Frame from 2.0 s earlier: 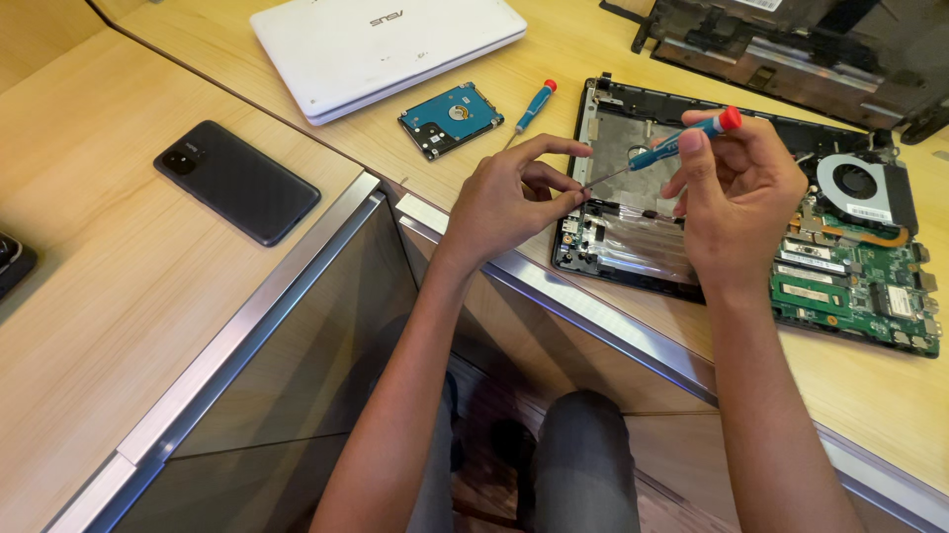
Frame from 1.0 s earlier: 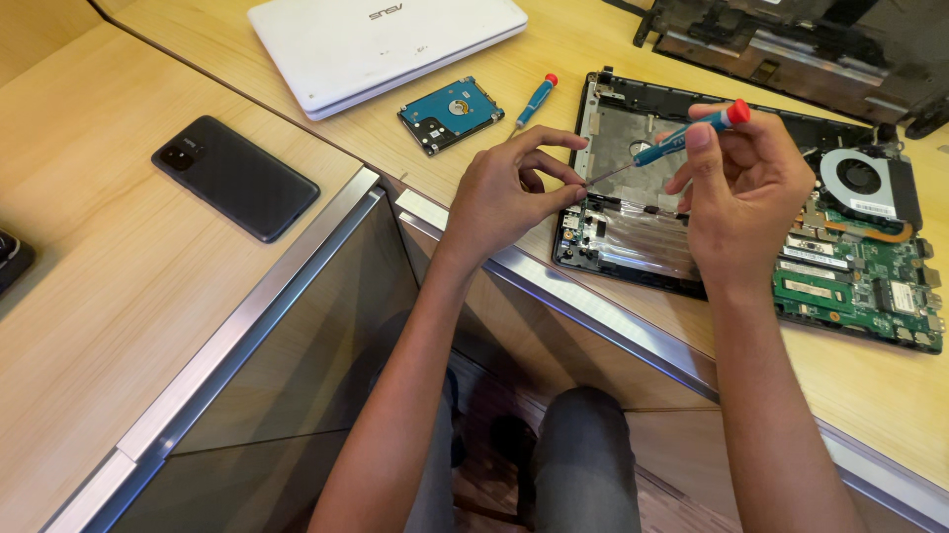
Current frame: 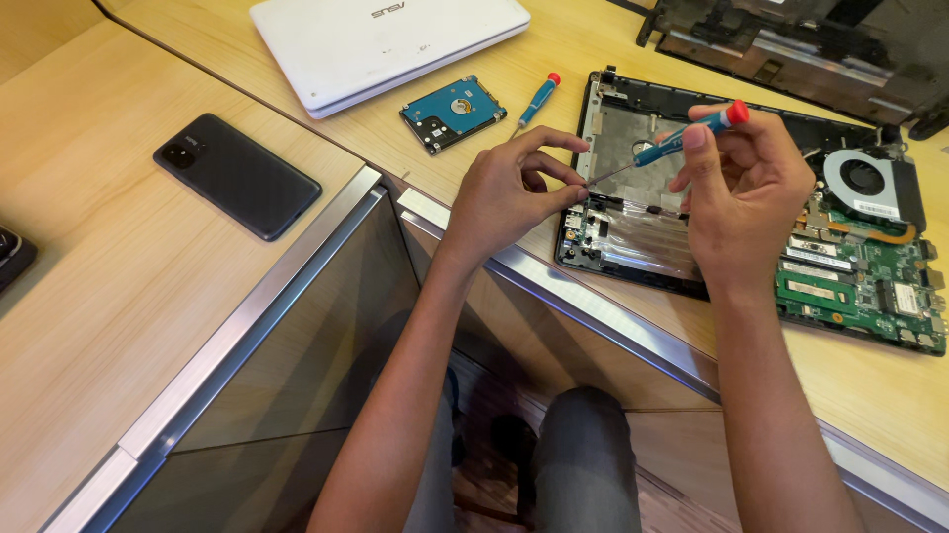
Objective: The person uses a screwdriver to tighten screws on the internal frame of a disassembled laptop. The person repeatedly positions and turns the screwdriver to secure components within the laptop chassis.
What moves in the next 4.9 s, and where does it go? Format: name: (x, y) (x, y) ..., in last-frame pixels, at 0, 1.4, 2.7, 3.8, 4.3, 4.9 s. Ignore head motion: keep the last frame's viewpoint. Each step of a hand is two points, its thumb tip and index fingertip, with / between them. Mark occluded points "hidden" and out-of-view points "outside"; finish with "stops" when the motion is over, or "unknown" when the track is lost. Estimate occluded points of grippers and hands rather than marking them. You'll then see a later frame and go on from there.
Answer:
teal screwdriver with red cap: (672, 144) (666, 155) (659, 155) (634, 119) (636, 148) (632, 164)
left hand: (589, 193)/(587, 154) (565, 148)/(570, 135) (563, 148)/(569, 137) (648, 116)/(667, 61) (644, 132)/(697, 88) (627, 155)/(679, 135)
right hand: (696, 120)/(696, 119) (673, 132)/(696, 141) (665, 136)/(690, 140) (624, 125)/(633, 114) (635, 150)/(632, 142) (627, 166)/(637, 154)

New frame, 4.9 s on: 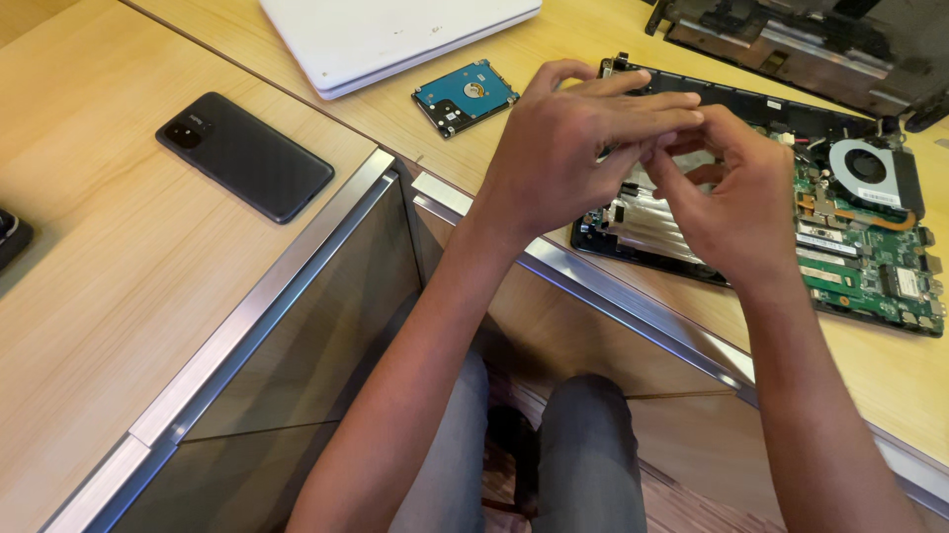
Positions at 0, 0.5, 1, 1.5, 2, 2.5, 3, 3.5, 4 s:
teal screwdriver with red cap: (652, 145) (690, 107) (683, 112) (719, 109) (709, 118) (708, 118) (700, 118) (683, 135) (705, 135)
left hand: (648, 136)/(702, 115) (608, 166)/(612, 124) (603, 152)/(597, 163) (602, 159)/(603, 150) stops
right hand: (646, 148)/(657, 136) (726, 96)/(740, 105) (712, 101)/(724, 109) (765, 100)/(770, 109) (741, 106)/(757, 110) (736, 103)/(751, 79) (726, 102)/(754, 98) (696, 121)/(732, 118) (723, 118)/(731, 90)

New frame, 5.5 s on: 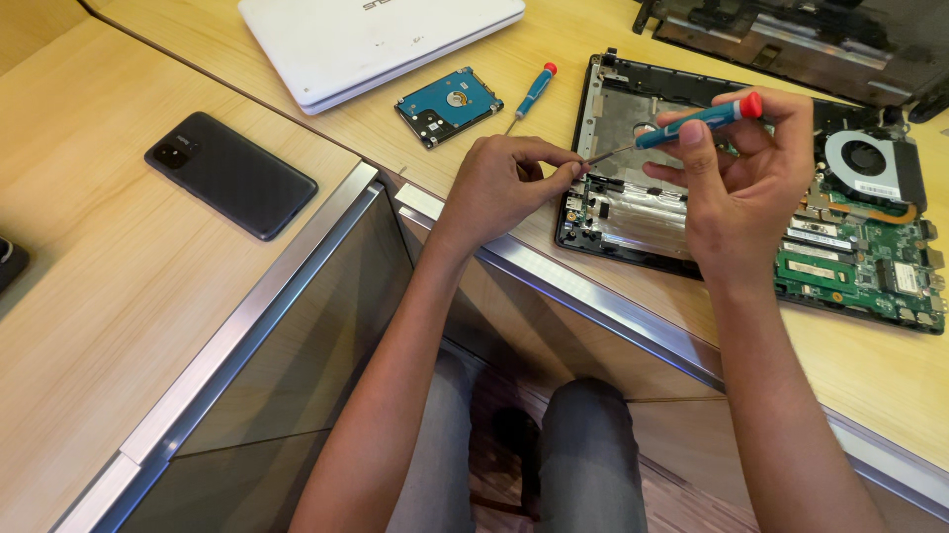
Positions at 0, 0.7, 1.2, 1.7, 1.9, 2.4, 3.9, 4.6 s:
teal screwdriver with red cap: (675, 130) (673, 134) (671, 139) (663, 139) (660, 140) (661, 139) (626, 116) (634, 121)
left hand: (578, 168)/(585, 168) (582, 163)/(588, 163) (566, 136)/(582, 126) (564, 137)/(581, 134) (562, 138)/(581, 131) (563, 138)/(580, 131) (633, 88)/(651, 53) (646, 86)/(681, 53)
right hand: (690, 120)/(725, 115) (685, 120)/(711, 124) (680, 118)/(713, 129) (667, 117)/(705, 130) (663, 120)/(697, 128) (664, 117)/(702, 128) (625, 99)/(640, 73) (622, 126)/(638, 111)

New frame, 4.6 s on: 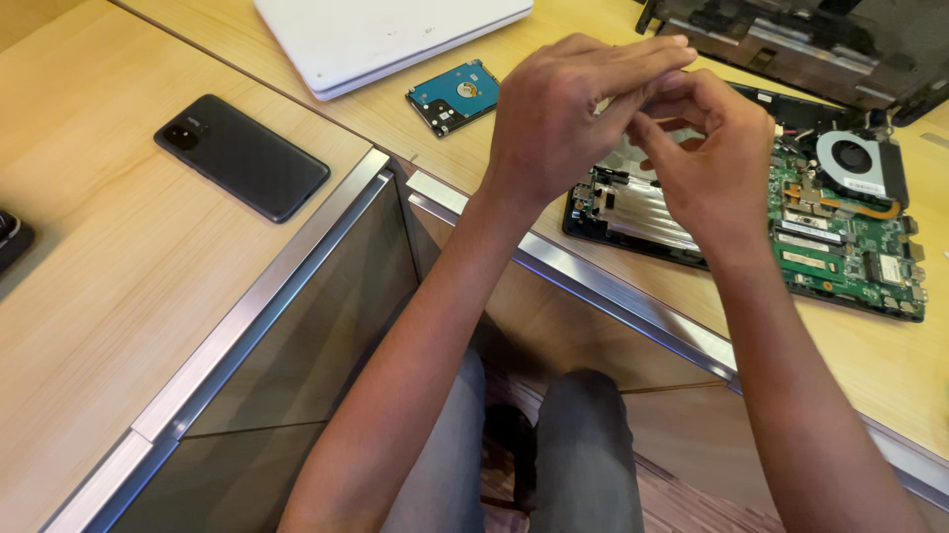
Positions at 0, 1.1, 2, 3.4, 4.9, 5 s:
teal screwdriver with red cap: (641, 113) (676, 109) (675, 113) (710, 100) (672, 112) (675, 111)
left hand: (653, 79)/(689, 47) (608, 143)/(613, 125) (597, 145)/(596, 130) stops
right hand: (627, 118)/(643, 103) (660, 105)/(684, 104) (662, 112)/(676, 105) (725, 86)/(725, 91) (671, 108)/(689, 96) (676, 106)/(691, 98)

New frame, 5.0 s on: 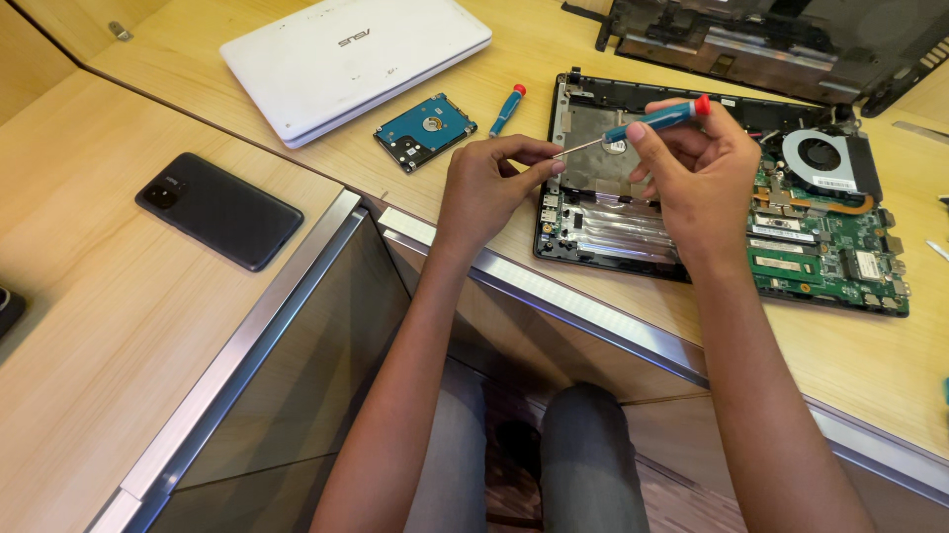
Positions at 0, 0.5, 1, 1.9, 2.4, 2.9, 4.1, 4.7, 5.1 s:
teal screwdriver with red cap: (632, 130) (642, 125) (644, 141) (639, 141) (638, 142) (629, 143) (644, 132) (668, 130) (656, 192)
left hand: (564, 165)/(562, 151) (548, 136)/(556, 149) (551, 145)/(558, 153) (551, 144)/(557, 154) (551, 145)/(557, 154) (551, 146)/(557, 156) (569, 161)/(572, 152) (550, 136)/(538, 173) (560, 150)/(563, 157)
right hand: (631, 126)/(647, 116) (645, 119)/(659, 111) (636, 129)/(649, 124) (627, 131)/(644, 127) (624, 134)/(641, 129) (616, 140)/(633, 129) (641, 121)/(652, 117) (677, 113)/(689, 115) (641, 189)/(667, 182)

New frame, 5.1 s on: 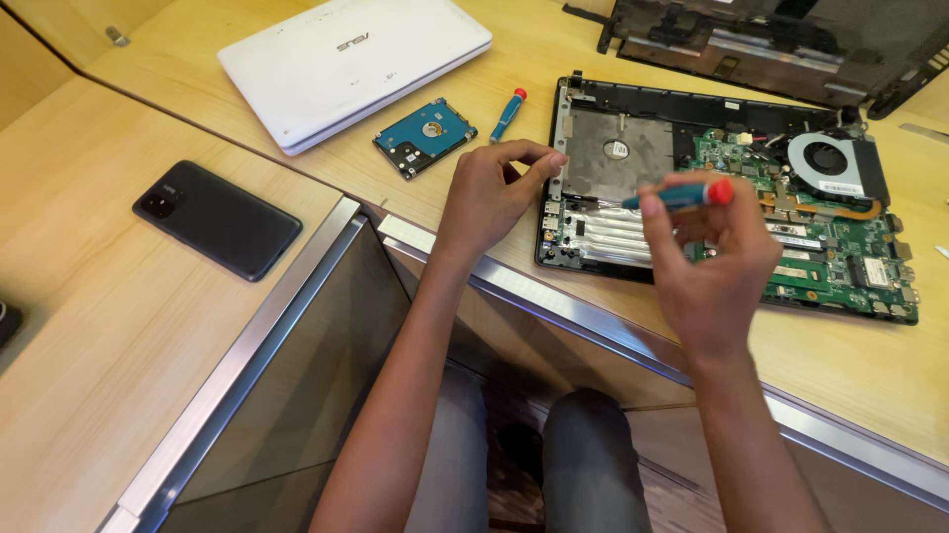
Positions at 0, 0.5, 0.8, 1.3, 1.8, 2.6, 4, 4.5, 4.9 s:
teal screwdriver with red cap: (660, 200) (659, 196) (636, 194) (608, 213) (618, 201) (626, 200) (626, 200) (624, 201) (617, 207)
left hand: (561, 157)/(564, 163) (566, 190)/(570, 168) (571, 193)/(571, 178) (571, 177)/(568, 163) (555, 145)/(551, 174) (556, 155)/(551, 184) stops
right hand: (644, 196)/(670, 189) (678, 182)/(684, 183) (638, 184)/(647, 175) (600, 213)/(626, 196) (610, 203)/(639, 187) (621, 202)/(648, 190) (618, 200)/(649, 191) (614, 200)/(644, 193) (596, 207)/(632, 203)

